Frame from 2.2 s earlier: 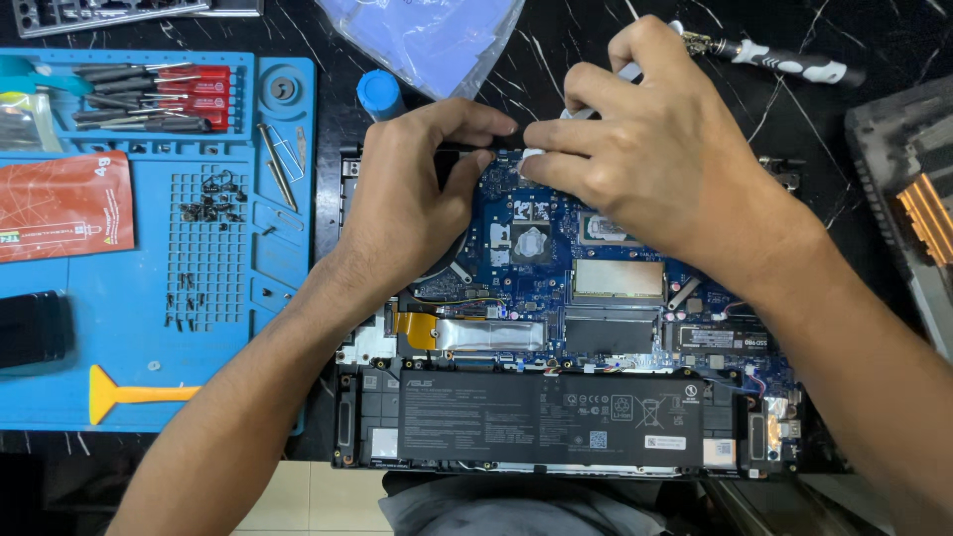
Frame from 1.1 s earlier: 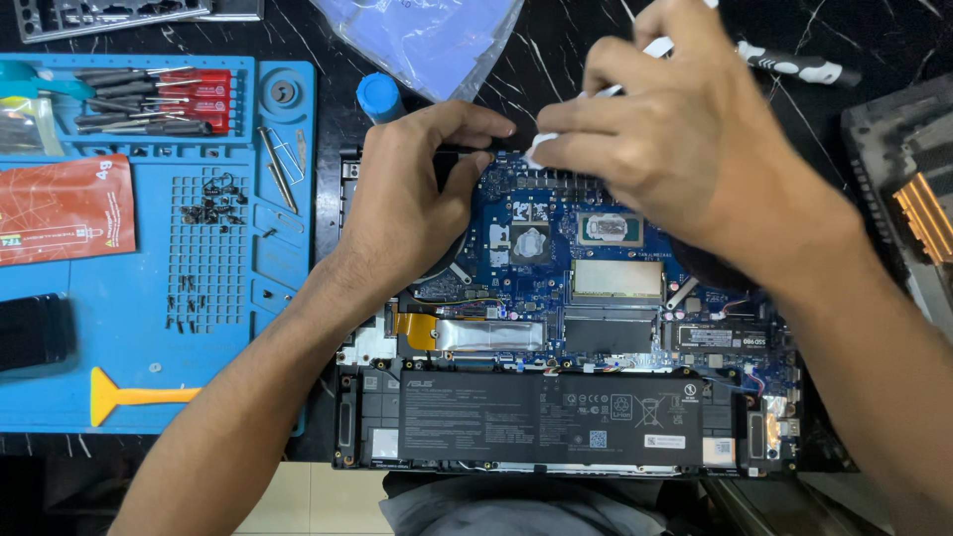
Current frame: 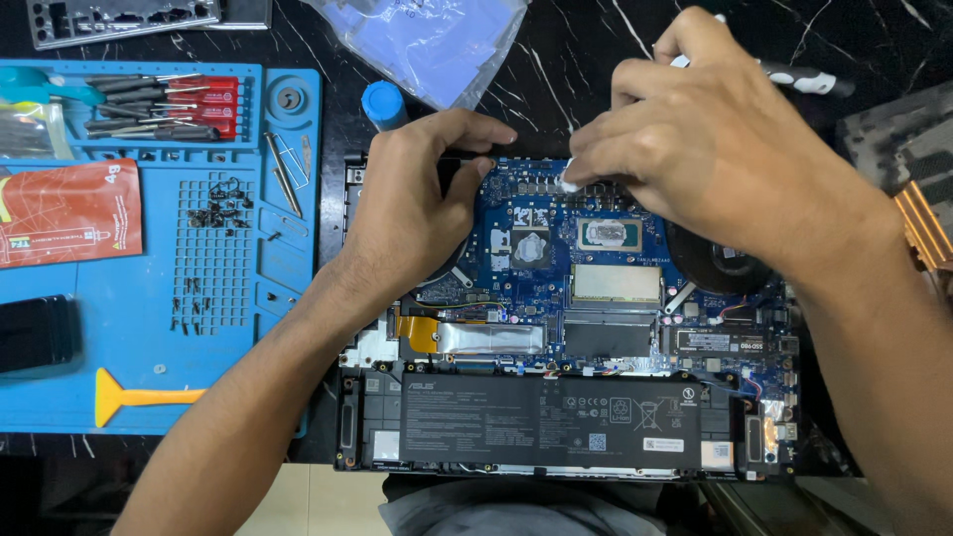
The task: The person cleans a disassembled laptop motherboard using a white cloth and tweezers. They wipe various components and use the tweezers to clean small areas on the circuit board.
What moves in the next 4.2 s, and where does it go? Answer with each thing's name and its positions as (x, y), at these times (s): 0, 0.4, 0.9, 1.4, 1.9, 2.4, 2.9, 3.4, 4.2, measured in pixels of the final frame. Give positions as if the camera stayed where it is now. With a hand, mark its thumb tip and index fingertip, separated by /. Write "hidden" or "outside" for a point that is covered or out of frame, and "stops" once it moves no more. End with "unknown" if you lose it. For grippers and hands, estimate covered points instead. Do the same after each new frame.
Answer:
white cleaning cloth: (570, 177) (549, 162) (545, 164) (490, 121) (500, 143) stops
metal tweezers with white tips: (676, 65) (619, 138) (658, 133) (649, 109) (650, 121) stops
left hand: (482, 159)/(510, 134) (571, 197)/(556, 138) (545, 175)/(543, 164) (487, 129)/(478, 120) (497, 148)/(493, 122) stops
right hand: (598, 142)/(568, 170) (583, 159)/(598, 130) (611, 174)/(628, 125) (606, 138)/(612, 123) (595, 148)/(607, 134) (591, 159)/(601, 147) (587, 157)/(592, 148) stops

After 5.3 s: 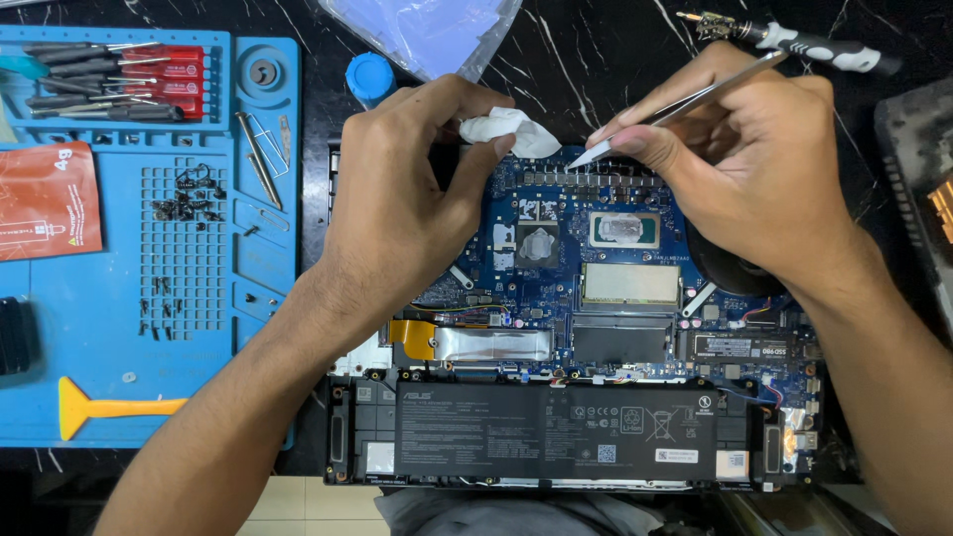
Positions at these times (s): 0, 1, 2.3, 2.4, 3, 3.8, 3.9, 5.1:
white cleaning cloth: (511, 131) (511, 131) (513, 134) (513, 134) (513, 133) (513, 133) (513, 133) (502, 110)
metal tweezers with white tips: (679, 106) (680, 105) (689, 111) (690, 109) (690, 109) (689, 110) (691, 107) (722, 72)
left hand: (505, 139)/(504, 109) (506, 138)/(505, 107) (504, 140)/(507, 112) (506, 139)/(507, 112) (507, 140)/(506, 109) (505, 140)/(508, 109) (505, 139)/(508, 107) (489, 122)/(492, 95)
right hand: (601, 136)/(617, 130) (604, 137)/(618, 129) (612, 130)/(618, 129) (615, 128)/(618, 128) (615, 131)/(619, 127) (616, 131)/(618, 127) (618, 132)/(620, 127) (639, 92)/(618, 103)

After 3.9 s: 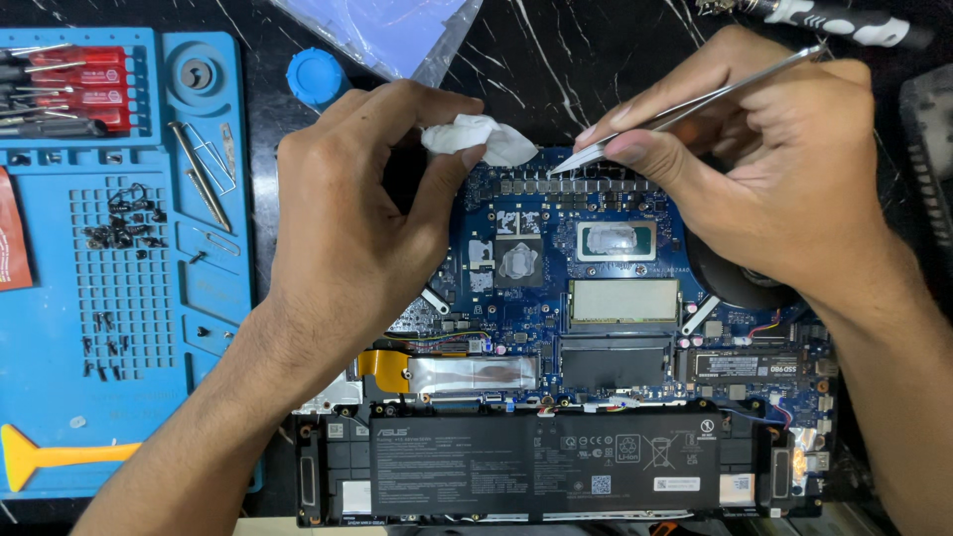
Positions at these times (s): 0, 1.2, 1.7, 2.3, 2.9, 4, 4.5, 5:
white cleaning cloth: (481, 140) (464, 116) (469, 116) (473, 121) (476, 122) (498, 132) (464, 93) (465, 98)
metal tweezers with white tips: (686, 107) (723, 64) (705, 94) (697, 108) (693, 113) (819, 37) (704, 111) (686, 128)
left hand: (472, 148)/(473, 111) (451, 131)/(451, 99) (458, 125)/(452, 109) (463, 130)/(457, 110) (464, 129)/(460, 114) (470, 140)/(451, 145) (432, 100)/(418, 107) (435, 101)/(420, 114)
right hand: (601, 138)/(604, 130) (624, 91)/(601, 101) (609, 119)/(597, 115) (608, 134)/(616, 130) (602, 143)/(613, 129) (706, 72)/(700, 61) (607, 147)/(630, 127) (591, 161)/(616, 149)

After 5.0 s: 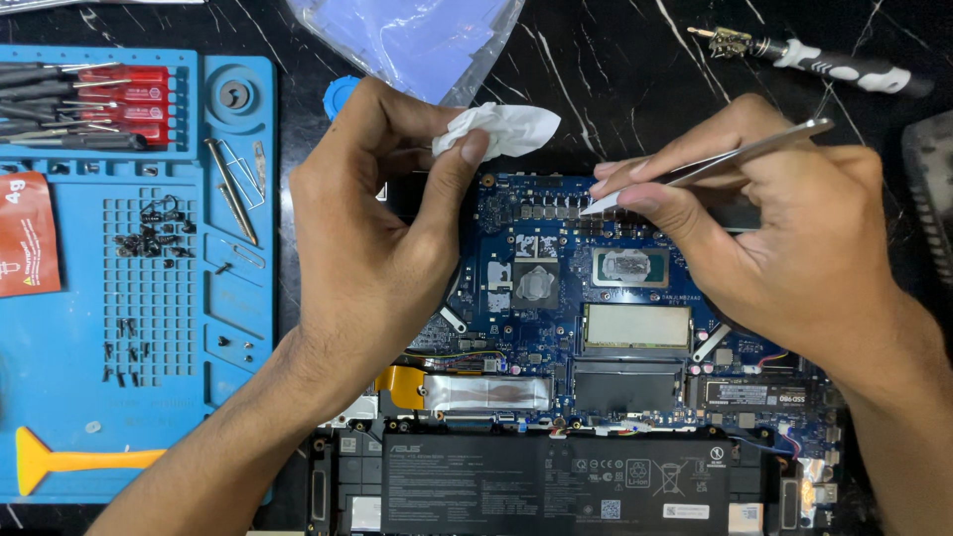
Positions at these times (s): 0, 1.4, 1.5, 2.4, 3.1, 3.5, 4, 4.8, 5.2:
right hand: (614, 192)/(637, 181) (609, 193)/(628, 179) (608, 195)/(623, 182) (602, 204)/(616, 199) (603, 203)/(614, 189) (606, 195)/(614, 186) (602, 201)/(614, 195) stops

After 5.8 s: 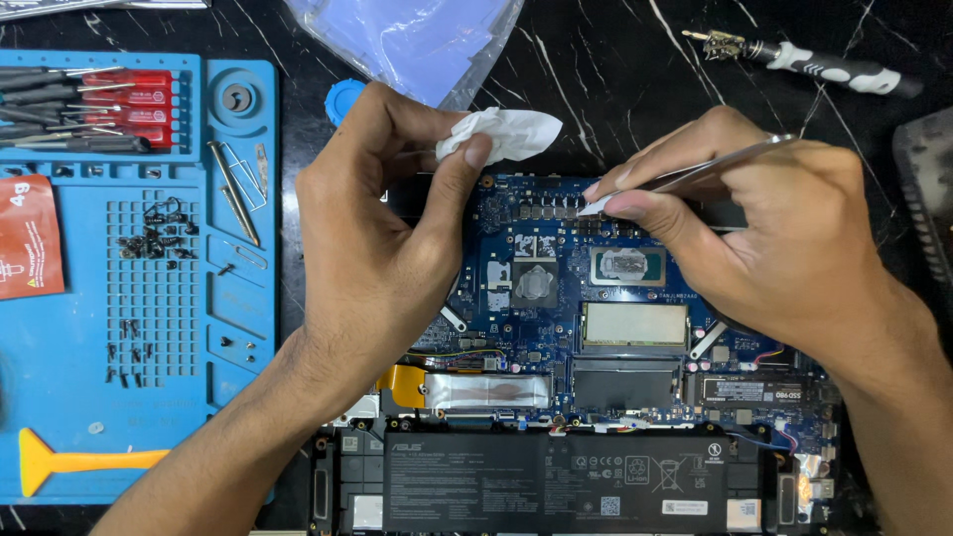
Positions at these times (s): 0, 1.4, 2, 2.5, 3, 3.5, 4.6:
white cleaning cloth: (500, 134) (501, 133) (514, 137) (582, 224) (546, 227) (487, 153) (490, 153)
metal tweezers with white tips: (686, 174) (679, 181) (782, 117) (786, 158) (774, 161) (742, 137) (701, 166)
left hand: (478, 138)/(464, 140) (475, 136)/(462, 143) (494, 145)/(475, 149) (554, 217)/(556, 211) (546, 210)/(535, 210) (479, 138)/(464, 143) (484, 136)/(467, 148)
right hand: (604, 207)/(611, 199) (601, 210)/(608, 202) (694, 145)/(662, 128) (741, 183)/(738, 140) (715, 188)/(702, 171) (650, 167)/(669, 164) (613, 192)/(625, 193)

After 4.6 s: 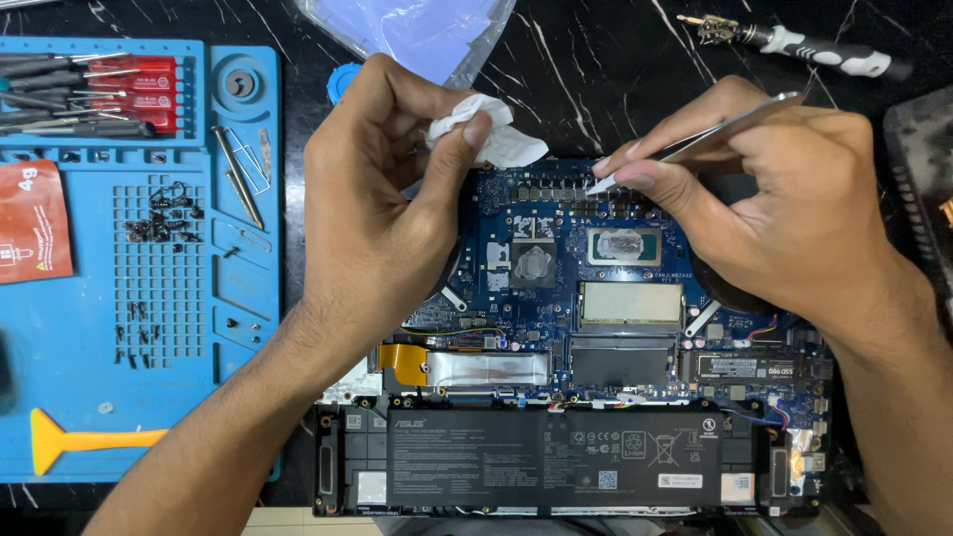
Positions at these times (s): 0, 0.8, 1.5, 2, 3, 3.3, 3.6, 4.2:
white cleaning cloth: (488, 131) (505, 142) (588, 202) (511, 133) (514, 114) stops
metal tweezers with white tips: (694, 143) (768, 91) (792, 139) (796, 80) (716, 130) stops
left hand: (483, 114)/(466, 126) (496, 127)/(478, 138) (556, 204)/(577, 185) (488, 124)/(489, 116) (467, 114)/(497, 86) (465, 114)/(496, 85) (462, 115)/(495, 84) (468, 114)/(498, 92)
right hand: (609, 170)/(620, 172) (679, 114)/(689, 101) (699, 173)/(691, 147) (710, 117)/(723, 107) (634, 151)/(637, 160) stops

